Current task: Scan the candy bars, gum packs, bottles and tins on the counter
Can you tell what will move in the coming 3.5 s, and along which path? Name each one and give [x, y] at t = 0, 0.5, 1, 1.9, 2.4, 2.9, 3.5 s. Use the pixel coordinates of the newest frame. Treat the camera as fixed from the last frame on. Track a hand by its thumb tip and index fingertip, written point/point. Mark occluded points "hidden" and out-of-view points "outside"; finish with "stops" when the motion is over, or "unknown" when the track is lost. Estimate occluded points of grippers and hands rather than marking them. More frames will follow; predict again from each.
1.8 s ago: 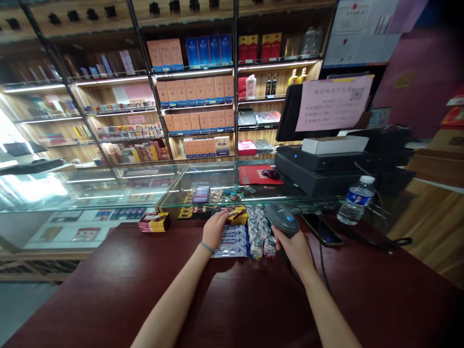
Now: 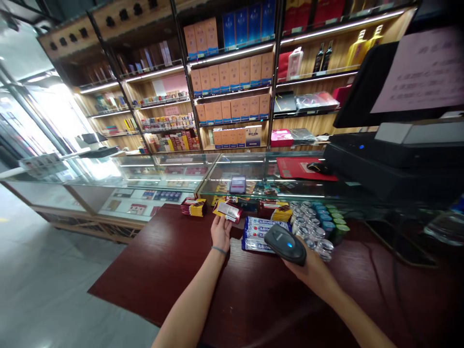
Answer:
black handheld barcode scanner: [286, 245] [304, 237] [316, 234] [342, 228] [357, 223] [353, 224] [299, 240]
yellow and red candy pack: [228, 211] [199, 191] [196, 202] stops
yellow and red candy pack: hidden hidden hidden hidden hidden [281, 205] [225, 210]
left hand: [225, 214]/[223, 213] [196, 205]/[195, 198] [193, 212]/[199, 206] [222, 210]/[225, 201] [275, 217]/[282, 207] [268, 218]/[276, 212] [224, 214]/[222, 213]
right hand: [283, 257]/[282, 239] [294, 245]/[300, 250] unknown

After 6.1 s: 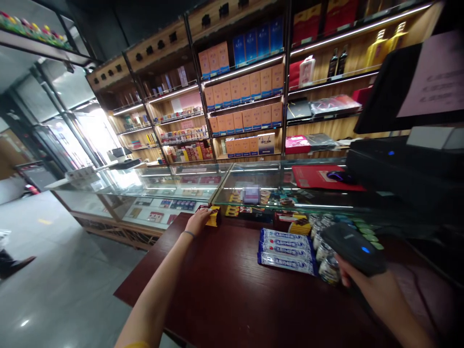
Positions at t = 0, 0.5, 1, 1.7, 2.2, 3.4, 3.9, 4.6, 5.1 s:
black handheld barcode scanner: [355, 248] [369, 246] [379, 240] [380, 241] [339, 248] [321, 257] [339, 252] [342, 252] [360, 246]
yellow and red candy pack: hidden hidden hidden [300, 220] [246, 221] [228, 213] [212, 209] stops
left hand: [207, 217]/[214, 213] [228, 219]/[228, 208] [289, 232]/[298, 222] [290, 231]/[295, 222] [245, 225]/[241, 225] [227, 215]/[225, 216] [207, 218]/[214, 212] [207, 216]/[214, 211] [231, 219]/[233, 211]
right hand: [335, 258]/[343, 275] [352, 253]/[357, 263] [360, 249]/[369, 261] [360, 248]/[368, 262] [327, 257]/[329, 258] [311, 265]/[313, 262] [325, 262]/[332, 274] [327, 260]/[335, 270] [341, 254]/[349, 268]

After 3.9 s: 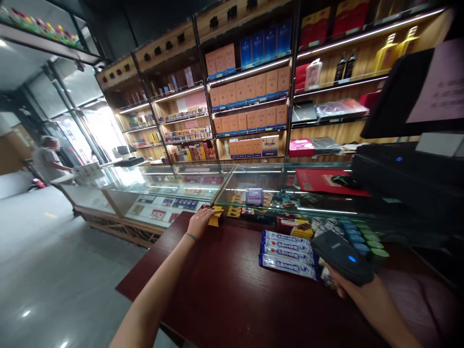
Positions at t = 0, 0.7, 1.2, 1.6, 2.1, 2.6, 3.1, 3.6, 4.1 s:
black handheld barcode scanner: [343, 257] [346, 257] [365, 251] [390, 248] [394, 248] [349, 258] [311, 266] [314, 265] [327, 261]
yellow and red candy pack: hidden hidden hidden hidden [302, 224] [269, 220] [249, 221] [247, 220] [219, 206]
left hand: [209, 217]/[216, 212] [209, 215]/[216, 211] [233, 220]/[235, 212] [288, 235]/[294, 227] [299, 233]/[306, 232] [265, 225]/[262, 221] [248, 225]/[244, 222] [247, 225]/[243, 223] [217, 210]/[215, 206]
right hand: [328, 266]/[335, 279] [330, 265]/[338, 275] [345, 259]/[353, 274] [366, 254]/[375, 273] [373, 254]/[381, 275] unknown

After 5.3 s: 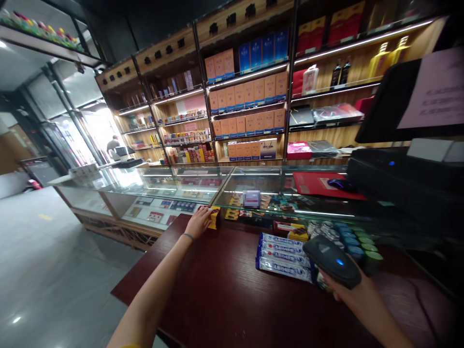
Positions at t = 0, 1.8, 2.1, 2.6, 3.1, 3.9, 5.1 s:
black handheld barcode scanner: [333, 261] [366, 253] [324, 261] [306, 272] [310, 267] [329, 261] [354, 254]
yellow and red candy pack: hidden [258, 223] [244, 224] [243, 223] [242, 220] [211, 210] [208, 207]
left hand: [210, 221]/[214, 211] [255, 228]/[253, 225] [242, 228]/[240, 226] [241, 229]/[238, 225] [239, 226]/[235, 224] [206, 217]/[215, 211] [246, 224]/[249, 216]
right hand: [322, 270]/[326, 254] [348, 262]/[356, 275] [316, 270]/[319, 256] [306, 287]/[298, 265] [306, 281]/[302, 263] [317, 271]/[323, 271] [338, 262]/[348, 279]

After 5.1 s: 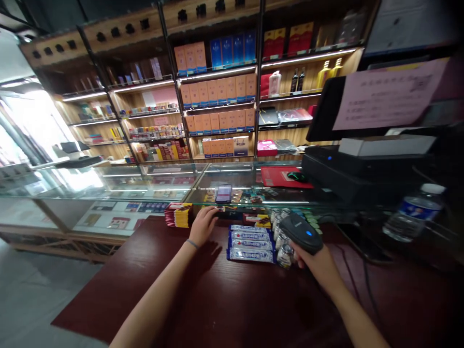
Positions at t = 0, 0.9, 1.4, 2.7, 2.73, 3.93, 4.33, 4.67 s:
black handheld barcode scanner: [302, 233] [312, 229] [304, 232] [274, 248] [275, 248] [284, 243] [292, 239] [303, 232]
yellow and red candy pack: hidden [263, 219] [224, 212] hidden hidden [182, 204] [178, 205] [178, 205]
left hand: [217, 219]/[219, 211] [268, 223]/[261, 224] [221, 217]/[220, 216] unknown
right hand: [290, 241]/[298, 254] [301, 236]/[307, 248] [292, 242]/[297, 250] [267, 257]/[266, 247] [267, 257]/[268, 251] [274, 253]/[285, 260] [280, 248]/[287, 253] [290, 240]/[296, 249]

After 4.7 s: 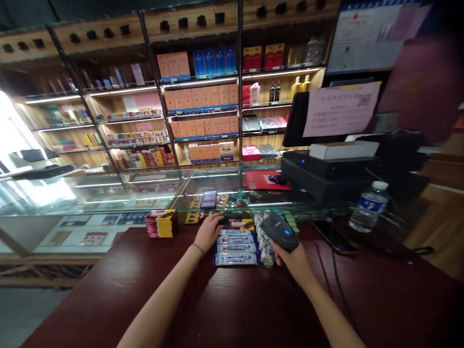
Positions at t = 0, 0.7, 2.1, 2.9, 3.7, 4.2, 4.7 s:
black handheld barcode scanner: [281, 232] [287, 230] [246, 259] [256, 250] [261, 247] [276, 235] [288, 228]
yellow and red candy pack: hidden [245, 222] [193, 224] [167, 210] [165, 212] [160, 211] [160, 211]
left hand: [223, 227]/[223, 219] [241, 231]/[244, 225] [193, 230]/[191, 231] [163, 217]/[162, 215] [157, 219]/[164, 216] [180, 215]/[186, 211] [235, 226]/[239, 224]
right hand: [269, 240]/[275, 248] [277, 237]/[280, 246] [244, 272]/[240, 259] [249, 260]/[255, 262] [253, 257]/[258, 255] [267, 244]/[273, 252] [276, 236]/[282, 249]

